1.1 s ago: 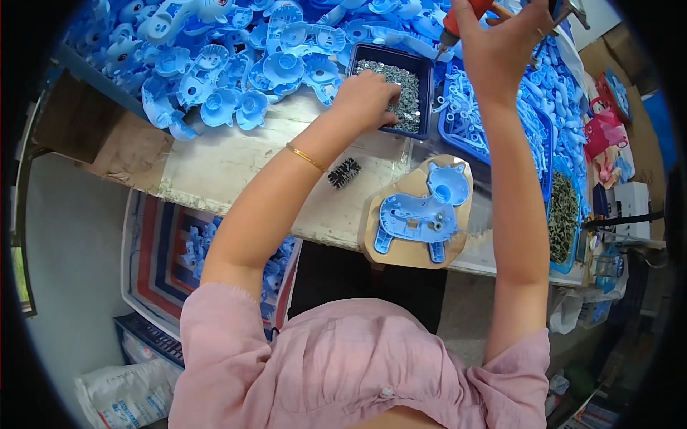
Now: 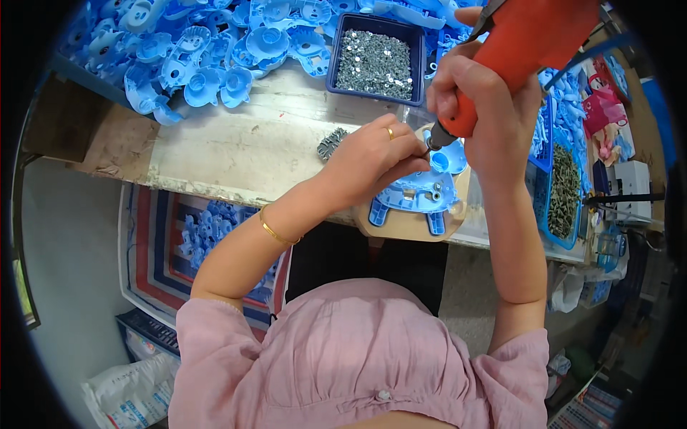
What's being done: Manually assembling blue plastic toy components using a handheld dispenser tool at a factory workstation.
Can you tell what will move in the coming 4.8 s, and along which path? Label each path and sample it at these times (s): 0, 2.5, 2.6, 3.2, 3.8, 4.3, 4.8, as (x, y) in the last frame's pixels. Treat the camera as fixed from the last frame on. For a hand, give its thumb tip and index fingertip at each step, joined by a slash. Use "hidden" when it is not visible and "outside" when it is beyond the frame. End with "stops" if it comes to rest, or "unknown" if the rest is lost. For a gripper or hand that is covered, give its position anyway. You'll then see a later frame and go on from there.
red electric screwdriver: (515, 54) hidden hidden outside stops
black and silver pneumatic tool: hidden (555, 143) (551, 144) (505, 20) outside stops
blue toy body shell with legs: (416, 193) (421, 186) (423, 185) (370, 215) hidden hidden hidden
small blue toy leg: hidden hidden hidden hidden hidden (497, 204) (411, 194)
left hand: (424, 178)/(419, 156) (419, 219)/(419, 203) (419, 218)/(420, 203) (343, 257)/(341, 240) (396, 254)/(407, 216) (474, 214)/(501, 176) (402, 216)/(421, 198)
right hand: (459, 62)/(459, 21) (576, 96)/(587, 57) (575, 94)/(586, 63) (572, 28)/(556, 11) (564, 123)/(569, 121) (510, 192)/(513, 188) (555, 115)/(560, 114)

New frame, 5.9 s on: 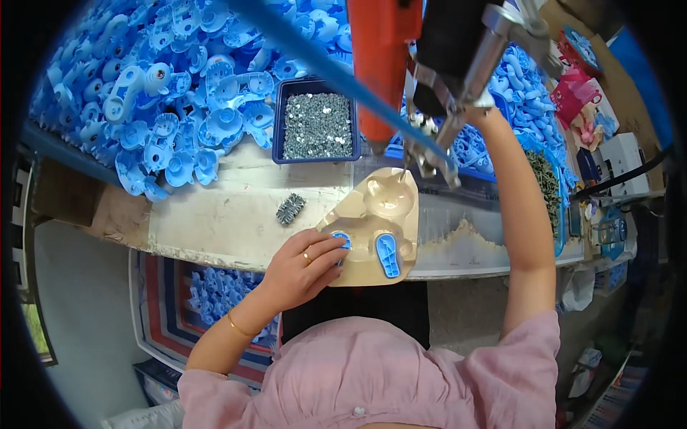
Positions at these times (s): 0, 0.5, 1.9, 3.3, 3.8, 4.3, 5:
blue cat-shaped body shell: (430, 59) (433, 46) (367, 227) stops
small blue toy leg: (339, 243) (339, 242) hidden (330, 265) stops
thin blue rod with ring ends: hidden hidden hidden (499, 156) (397, 202) (394, 221) (399, 247)
small metal spring: hidden hidden hidden hidden hidden (547, 187) (422, 245)
left hand: (336, 269)/(344, 252) (336, 265)/(345, 248) (336, 281)/(345, 272) (416, 242)/(429, 235) (398, 192)/(412, 194) (394, 215)/(408, 210) (413, 250)/(402, 240)
right hand: (424, 90)/(418, 63) (449, 48)/(437, 33) (389, 266)/(355, 249) (510, 148)/(509, 142) (502, 200)/(501, 191) (545, 185)/(542, 185) (429, 235)/(426, 232)

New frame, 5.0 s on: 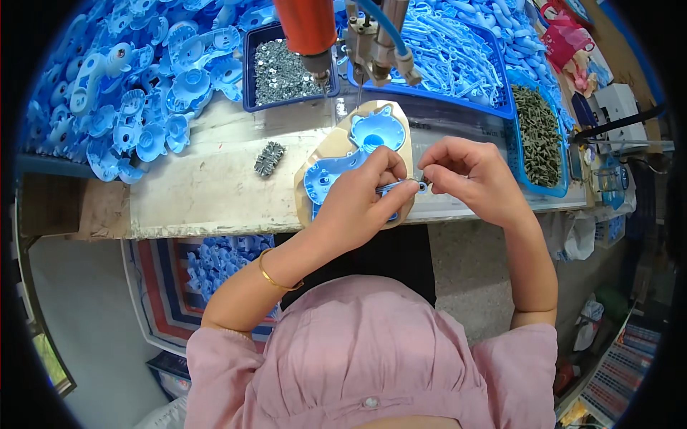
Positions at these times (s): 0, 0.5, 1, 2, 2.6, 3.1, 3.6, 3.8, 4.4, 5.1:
red electric screwdriver: (307, 24) hidden hidden hidden outside outside outside (436, 11) (422, 32) (390, 56)
thin blue rod with ring ends: (395, 187) (375, 188) (348, 175) (354, 179) stops
small metal spring: (422, 181) (394, 179) (377, 176) stops
left hand: (411, 189)/(398, 179) (391, 197)/(382, 188) (334, 185)/(328, 160) (332, 187)/(330, 180) (331, 157)/(316, 145) (314, 83)/(306, 77) (336, 133)/(331, 122) (353, 174)/(344, 158) (354, 193)/(340, 155) (345, 199)/(328, 150)
right hand: (428, 170)/(424, 167) (403, 188)/(395, 170) (381, 168)/(384, 153) (381, 181)/(380, 170) outside unknown

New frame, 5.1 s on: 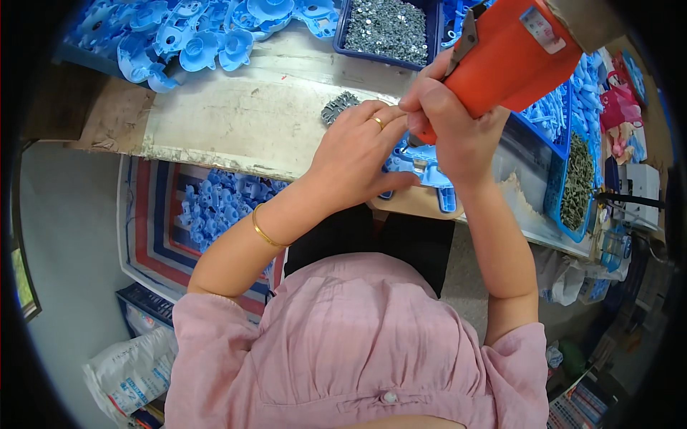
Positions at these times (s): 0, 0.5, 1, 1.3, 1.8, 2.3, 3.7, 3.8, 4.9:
red electric screwdriver: (505, 64) (498, 25) outside stops
black and silver pneumatic tool: hidden hidden (610, 38) (614, 139) (596, 135) (545, 2) outside stops
blue cat-shaped body shell: (419, 162) (425, 156) (444, 161) (447, 161) (444, 152) (356, 191) hidden hidden hidden
small blue toy leg: hidden hidden hidden hidden hidden hidden (484, 194) (483, 192) (446, 186)
left hand: (407, 177)/(411, 123) (401, 175)/(392, 104) (429, 200)/(435, 155) (435, 200)/(439, 174) (434, 194)/(437, 175) (311, 251)/(305, 225) (459, 194)/(482, 180) (457, 195)/(481, 179) (423, 202)/(434, 188)
right hand: (427, 80)/(421, 88) (497, 41)/(484, 7) unknown

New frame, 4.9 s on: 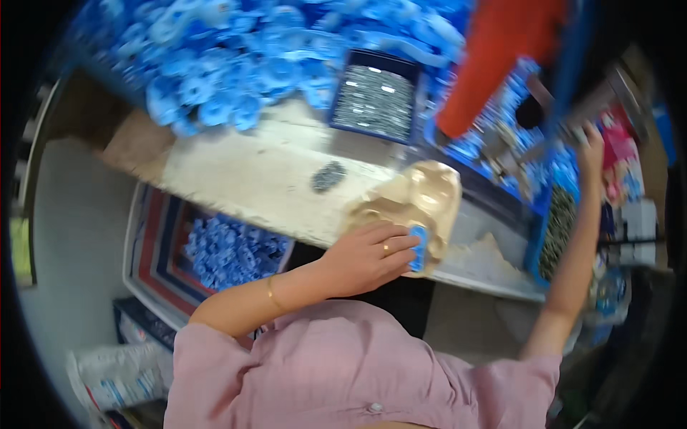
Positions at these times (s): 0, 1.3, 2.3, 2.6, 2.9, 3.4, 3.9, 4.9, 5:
blue cat-shaped body shell: hidden (308, 135) (402, 215) (414, 213) (413, 224) (412, 224) (420, 226) stops
small blue toy leg: hidden (368, 235) (360, 249) stops
thin blue rod with ring ends: hidden hidden hidden hidden hidden (536, 153) (450, 179) (435, 220) (435, 222)
left hand: (398, 260)/(407, 248) (298, 153)/(307, 145) (363, 244)/(382, 196) (381, 242)/(401, 202) (385, 241)/(404, 207) (387, 237)/(399, 207) (459, 174)/(462, 165) (443, 213)/(451, 208) (443, 214)/(451, 209)
right hand: (573, 123)/(568, 113) (386, 213)/(388, 205) (409, 253)/(389, 233) (414, 247)/(397, 233) (508, 151)/(513, 148) (552, 152)/(545, 162) (461, 205)/(450, 199) (571, 229)/(571, 222) (571, 221)/(570, 210)

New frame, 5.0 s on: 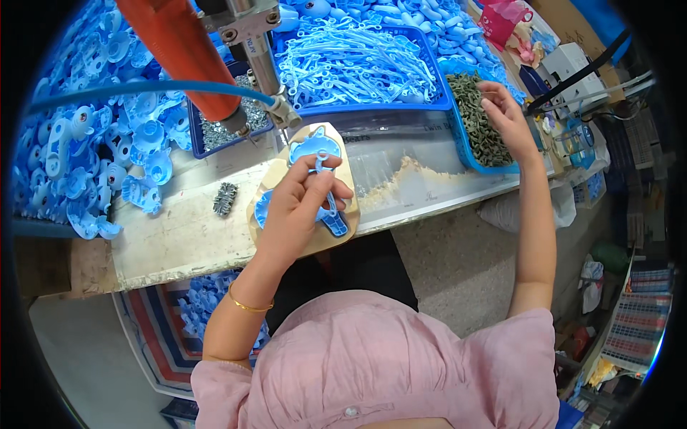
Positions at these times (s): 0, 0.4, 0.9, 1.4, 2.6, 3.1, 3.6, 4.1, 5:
red electric screwdriver: (180, 51) (180, 51) (180, 51) (180, 51) (180, 51) (180, 51) hidden hidden (215, 22)
blue cat-shaped body shell: (309, 198) (309, 198) (309, 198) (309, 198) (309, 198) (309, 198) (291, 204) (293, 203) (280, 208)
thin blue rod with ring ends: (325, 182) (330, 170) (307, 175) (308, 179) (311, 198) (310, 203) (299, 202) (301, 203) (279, 209)
small metal spring: hidden (383, 147) (344, 201) (350, 183) (330, 189) (329, 193) (328, 196) (329, 201) (316, 203)
left hand: (325, 171)/(336, 161) (331, 176)/(341, 162) (317, 173)/(316, 172) (315, 176)/(318, 175) (325, 198)/(312, 194) (319, 206)/(316, 198) (294, 216)/(279, 181) (290, 213)/(279, 194) (246, 170)/(242, 169)
right hand: (483, 98)/(476, 88) (392, 136)/(382, 140) (370, 155)/(363, 146) (356, 188)/(361, 178) (329, 175)/(325, 173) (328, 202)/(323, 189) (329, 191)/(326, 173) (329, 197)/(325, 186) (207, 40)/outside

